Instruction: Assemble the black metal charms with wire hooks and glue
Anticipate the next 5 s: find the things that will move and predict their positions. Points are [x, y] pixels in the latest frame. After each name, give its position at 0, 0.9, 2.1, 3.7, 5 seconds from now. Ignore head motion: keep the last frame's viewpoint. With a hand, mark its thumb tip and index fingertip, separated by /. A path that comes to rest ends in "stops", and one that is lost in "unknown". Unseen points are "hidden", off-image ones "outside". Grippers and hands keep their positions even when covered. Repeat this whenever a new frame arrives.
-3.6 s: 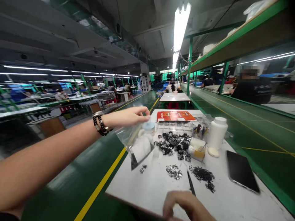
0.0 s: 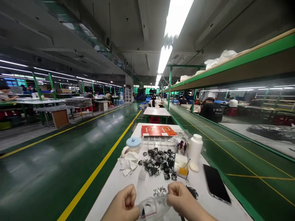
clear zip bag of black wire hooks: [153, 209] [156, 215] outside [151, 206] [112, 192]
right hand: [160, 195]/[172, 200] [166, 210]/[168, 210] outside [149, 183]/[160, 192] [132, 175]/[131, 179]

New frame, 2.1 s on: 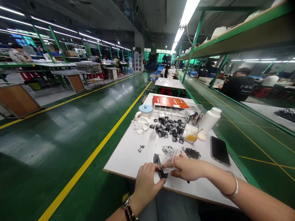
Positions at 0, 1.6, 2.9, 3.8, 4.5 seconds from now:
clear zip bag of black wire hooks: [164, 165] [162, 155] [129, 141] [130, 138] [133, 140]
left hand: [162, 178]/[160, 173] [150, 166]/[152, 165] [121, 140]/[121, 137] [122, 136]/[121, 132] [123, 136]/[122, 131]
right hand: [173, 175]/[167, 176] [163, 139]/[173, 147] [145, 132]/[144, 136] stops

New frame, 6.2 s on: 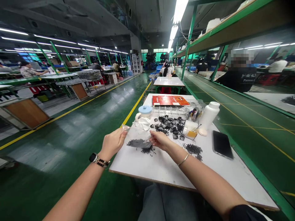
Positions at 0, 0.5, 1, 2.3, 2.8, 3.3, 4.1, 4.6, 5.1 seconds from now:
clear zip bag of black wire hooks: [138, 137] [136, 137] [134, 138] [131, 144] [133, 140] [146, 141] [150, 143] [160, 145] [161, 153]
right hand: [149, 132]/[147, 134] [147, 130]/[146, 133] [146, 130]/[145, 132] [128, 127]/[133, 130] [128, 132]/[134, 131] [149, 137]/[150, 137] [165, 135]/[160, 136] [176, 133]/[173, 134] [171, 140]/[169, 142]

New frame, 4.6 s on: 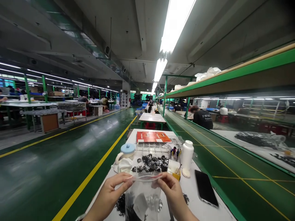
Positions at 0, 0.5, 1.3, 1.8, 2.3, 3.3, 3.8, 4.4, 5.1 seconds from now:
clear zip bag of black wire hooks: [143, 198] [145, 210] outside outside outside outside outside outside [159, 170]
left hand: [133, 181]/[136, 185] [122, 196]/[125, 192] [135, 220]/outside outside outside unknown
right hand: [159, 180]/[157, 181] [154, 189]/[152, 193] [143, 214]/outside unknown

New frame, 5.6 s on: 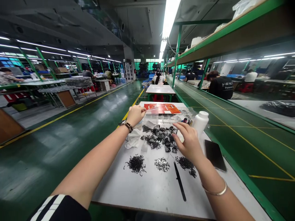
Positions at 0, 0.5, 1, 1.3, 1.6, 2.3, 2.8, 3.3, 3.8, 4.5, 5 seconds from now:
clear zip bag of black wire hooks: [150, 118] [147, 120] [147, 120] [147, 120] [147, 120] [145, 112] [150, 119] [149, 118] [150, 116] [148, 116] [145, 116]
left hand: [147, 112]/[146, 109] [129, 135]/[128, 128] [145, 168]/[141, 152] [139, 150]/[138, 143] [144, 118]/[142, 111] [145, 106]/[144, 104] [148, 114]/[147, 111] [151, 124]/[152, 120] [152, 113]/[152, 110] [153, 121]/[153, 119] [151, 124]/[152, 121]
right hand: [175, 133]/[173, 124] [180, 144]/[178, 137] [178, 150]/[175, 144] [178, 150]/[175, 144] [179, 149]/[176, 143] [145, 132]/[145, 128] [147, 136]/[147, 133] [152, 130]/[154, 126] [151, 131]/[153, 128] stops

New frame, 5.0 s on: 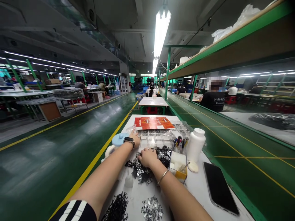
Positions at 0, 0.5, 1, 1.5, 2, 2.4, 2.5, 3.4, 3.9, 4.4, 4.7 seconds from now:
single black metal charm: hidden hidden hidden hidden hidden hidden hidden [155, 190] [155, 190] [155, 192] [154, 199]
left hand: [142, 143]/[143, 139] [134, 140]/[136, 134] [104, 177]/[107, 170] [105, 184]/[108, 176] [106, 187]/[111, 180] [107, 191]/[113, 183] [107, 192]/[113, 184] [107, 194]/[112, 185] [107, 192]/[112, 186] [109, 194]/[115, 191] [149, 205]/[152, 187]
right hand: [140, 156]/[142, 152] [136, 168]/[134, 160] [135, 166]/[135, 160] [136, 174]/[135, 166] [175, 181]/[173, 173] [172, 191]/[172, 184] [168, 189]/[169, 183] [162, 178]/[162, 171] [166, 183]/[166, 176] [151, 189]/[153, 182] [155, 199]/[155, 198]

